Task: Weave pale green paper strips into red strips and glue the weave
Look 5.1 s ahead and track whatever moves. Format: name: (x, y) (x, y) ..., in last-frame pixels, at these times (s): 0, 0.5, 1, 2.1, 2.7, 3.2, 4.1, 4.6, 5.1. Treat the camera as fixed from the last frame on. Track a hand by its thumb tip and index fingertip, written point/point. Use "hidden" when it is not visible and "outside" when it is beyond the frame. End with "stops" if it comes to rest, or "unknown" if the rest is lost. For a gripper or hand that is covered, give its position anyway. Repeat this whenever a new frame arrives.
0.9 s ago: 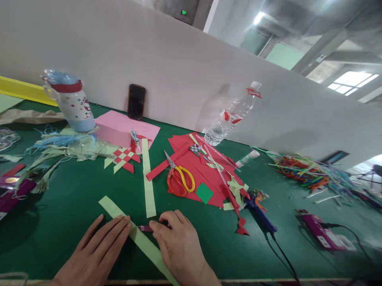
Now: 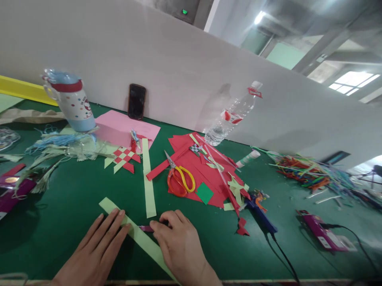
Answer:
small purple craft knife: (147, 229) (145, 227) (143, 225) (143, 227) (146, 229) (143, 228) (140, 226) stops
left hand: (125, 278)/(132, 227) (124, 279)/(132, 226) (126, 277)/(133, 226) (129, 285)/(142, 242) (127, 281)/(136, 232) (127, 285)/(139, 234) (126, 285)/(141, 239) outside/(141, 239) (127, 268)/(142, 238)
right hand: (158, 230)/(151, 226) (156, 228)/(149, 224) (154, 225)/(146, 222) (155, 228)/(147, 224) (158, 231)/(150, 227) (154, 230)/(148, 226) (151, 227)/(144, 223) (150, 226)/(143, 221) (151, 224)/(143, 220)

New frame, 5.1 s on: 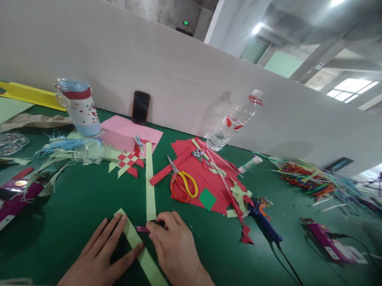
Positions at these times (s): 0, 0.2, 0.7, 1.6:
left hand: (128, 277)/(145, 244) (123, 260)/(145, 245) (126, 271)/(141, 238) (124, 270)/(138, 234)

